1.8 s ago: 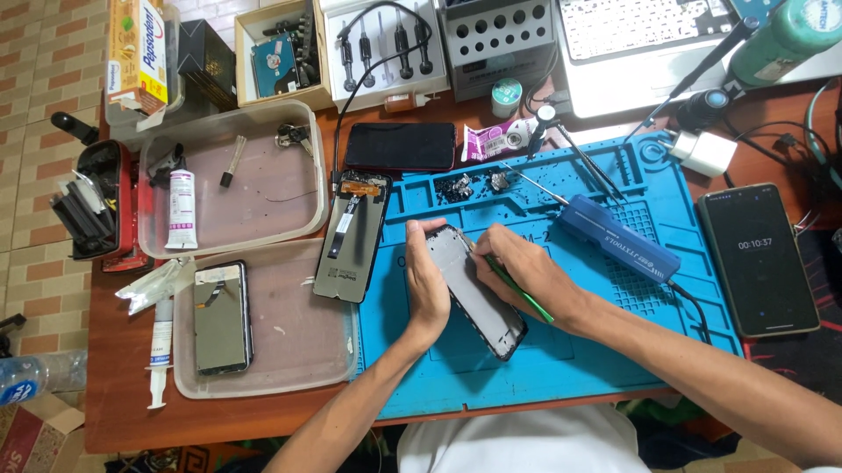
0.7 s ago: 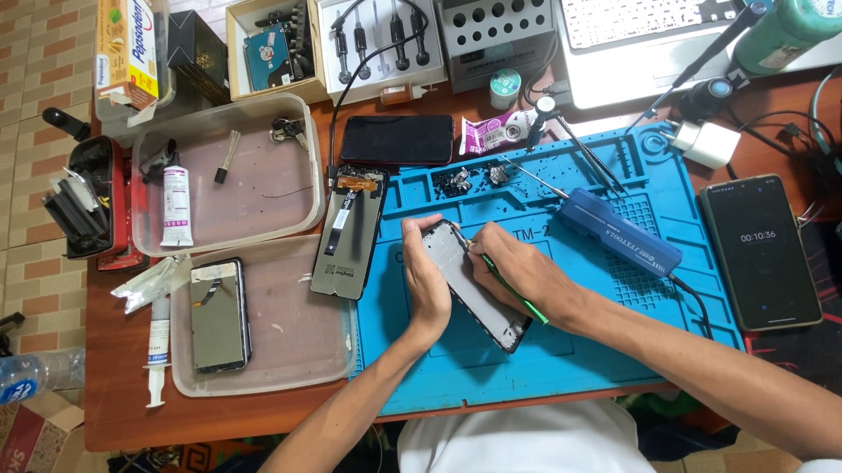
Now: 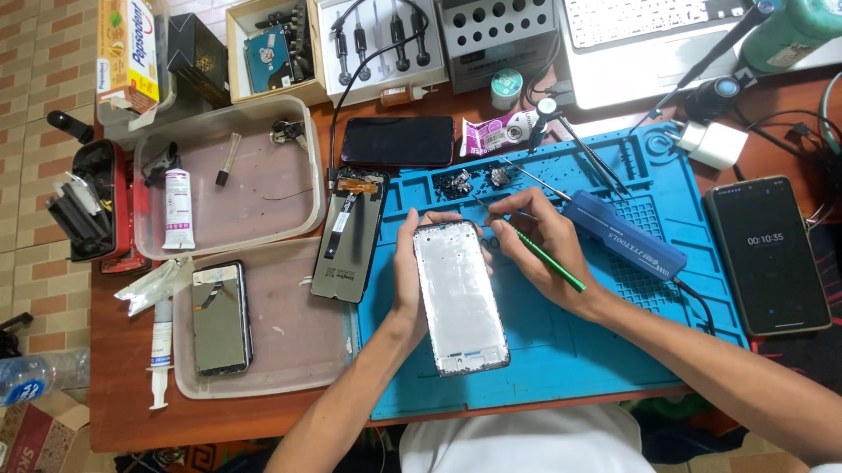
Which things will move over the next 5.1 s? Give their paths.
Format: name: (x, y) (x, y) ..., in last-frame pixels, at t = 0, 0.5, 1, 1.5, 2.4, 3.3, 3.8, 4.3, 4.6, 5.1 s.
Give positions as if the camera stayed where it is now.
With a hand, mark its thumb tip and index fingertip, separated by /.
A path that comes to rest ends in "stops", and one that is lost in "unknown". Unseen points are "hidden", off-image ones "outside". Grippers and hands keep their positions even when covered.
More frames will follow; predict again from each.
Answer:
phone frame with silver plate: (460, 297) (458, 301) (437, 281) (436, 277) (433, 286) (429, 288) stops
green-handled craft knife: (539, 252) (544, 242) (504, 264) (491, 263) stops
blue electric glue remover tool: (624, 235) (624, 235) (624, 235) (624, 235) (554, 249) stops
left hand: (407, 211)/(457, 218) (411, 212)/(463, 223) (382, 195)/(436, 203) (383, 195)/(429, 202) (407, 192)/(449, 216) (412, 193)/(454, 220) (407, 192)/(453, 219) stops
right hand: (500, 220)/(493, 208) (497, 212)/(480, 214) (503, 245)/(487, 239) (539, 233)/(561, 169) (532, 283)/(538, 246) (533, 291)/(538, 250) (530, 283)/(528, 236) stops

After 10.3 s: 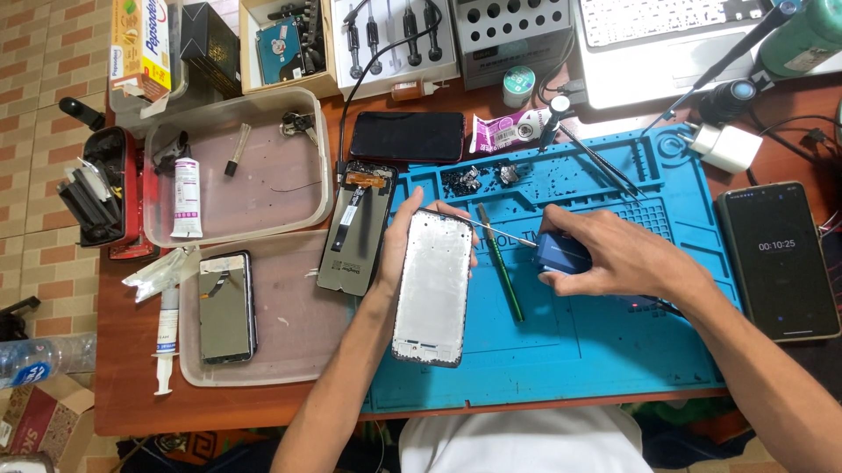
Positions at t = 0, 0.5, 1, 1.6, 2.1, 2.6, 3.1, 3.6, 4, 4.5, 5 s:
right hand: (538, 286)/(546, 246) (538, 286)/(544, 246) (540, 287)/(545, 247) (540, 288)/(545, 246) (540, 285)/(546, 245) (542, 287)/(546, 247) (541, 286)/(546, 246) (541, 288)/(546, 248) (540, 286)/(546, 247) (543, 285)/(549, 242) (549, 275)/(557, 229)

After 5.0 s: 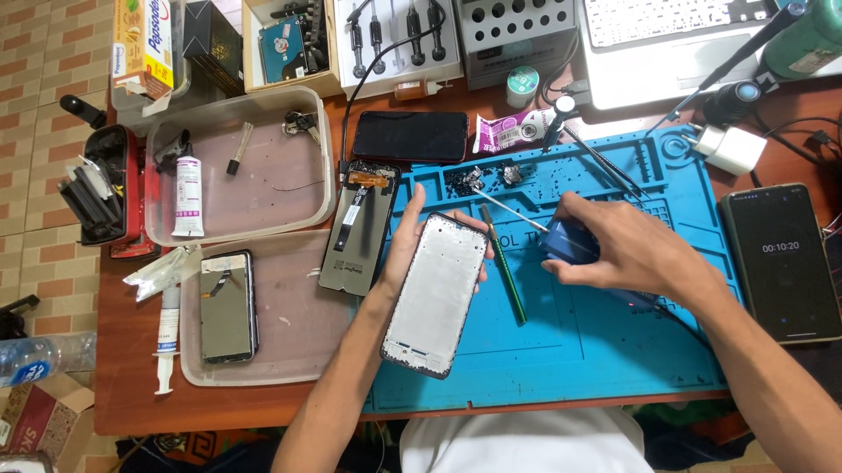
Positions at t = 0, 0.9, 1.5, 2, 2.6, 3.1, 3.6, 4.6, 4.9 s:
phone frame with silver plate: (435, 296) (433, 298) (460, 306) (478, 310) (470, 215) (425, 198) (391, 181) (401, 185) (398, 185)
blue electric glue remover tool: (579, 250) (585, 232) (595, 276) (587, 265) (587, 248) (575, 272) (571, 261) (566, 265) (564, 265)
left hand: (417, 189)/(483, 229) (428, 190)/(488, 234) (478, 232)/(516, 239) (482, 226)/(531, 253) (502, 242)/(487, 177) (427, 210)/(446, 157) (358, 184)/(423, 150) (371, 191)/(416, 153) (369, 191)/(413, 152)
right hand: (550, 276)/(558, 231) (559, 254)/(582, 211) (559, 274)/(531, 261) (539, 275)/(535, 245) (545, 239)/(545, 206) (528, 251)/(527, 240) (550, 287)/(550, 270) (550, 294)/(535, 253) (549, 296)/(534, 244)

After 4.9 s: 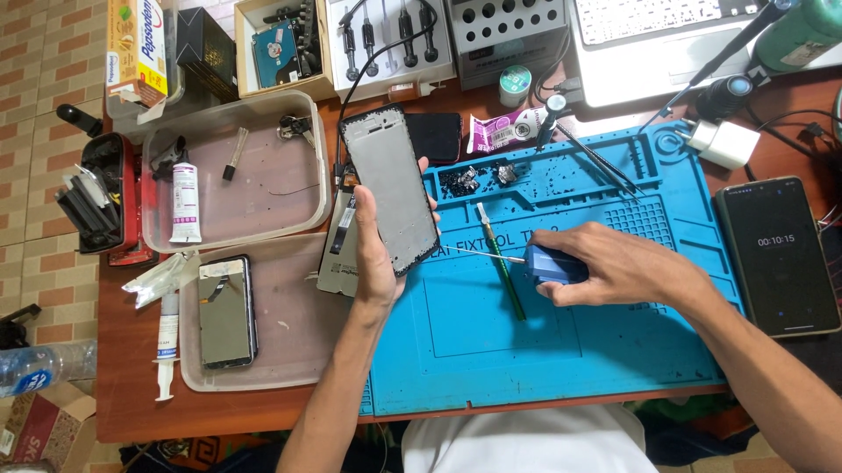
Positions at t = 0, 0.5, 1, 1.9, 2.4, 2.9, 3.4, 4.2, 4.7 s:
phone frame with silver plate: (389, 189) (386, 190) (383, 191) (407, 194) (424, 198) (421, 196) (429, 200) (428, 200) (423, 199)
blue electric glue remover tool: (559, 265) (559, 266) (561, 267) (574, 271) (570, 271) (569, 274) (570, 278) (565, 284) (568, 278)
left hand: (360, 196)/(404, 155) (348, 197)/(379, 148) (337, 200)/(387, 149) (363, 182)/(433, 156) (383, 187)/(445, 165) (378, 184)/(442, 160) (388, 186)/(455, 168) (385, 187)/(450, 166) (377, 188)/(454, 173)
right hand: (545, 297)/(530, 244) (542, 293)/(531, 249) (540, 293)/(527, 250) (559, 301)/(552, 284) (554, 302)/(556, 286) (558, 307)/(553, 288) (561, 310)/(559, 294) (560, 320)/(553, 298) (558, 312)/(553, 294)

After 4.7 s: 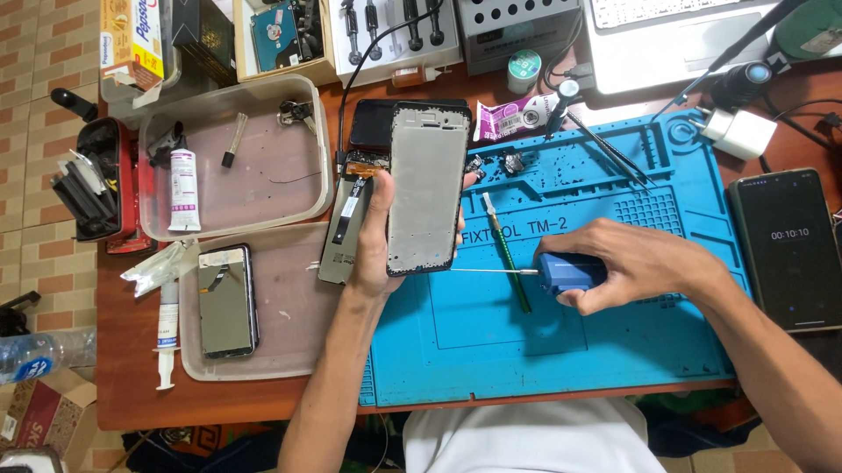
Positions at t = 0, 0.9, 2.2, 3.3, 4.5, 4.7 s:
phone frame with silver plate: (426, 189) (397, 182) (398, 205) (402, 185) stops
blue electric glue remover tool: (574, 272) (569, 272) (637, 219) (565, 257) stops
left hand: (379, 177)/(458, 163) (354, 185)/(420, 143) (425, 206)/(417, 177) (374, 175)/(417, 147) stops
right hand: (564, 307)/(559, 288) (557, 305)/(557, 288) (532, 247)/(524, 236) (551, 290)/(536, 244) (549, 297)/(536, 251) (548, 298)/(536, 251)

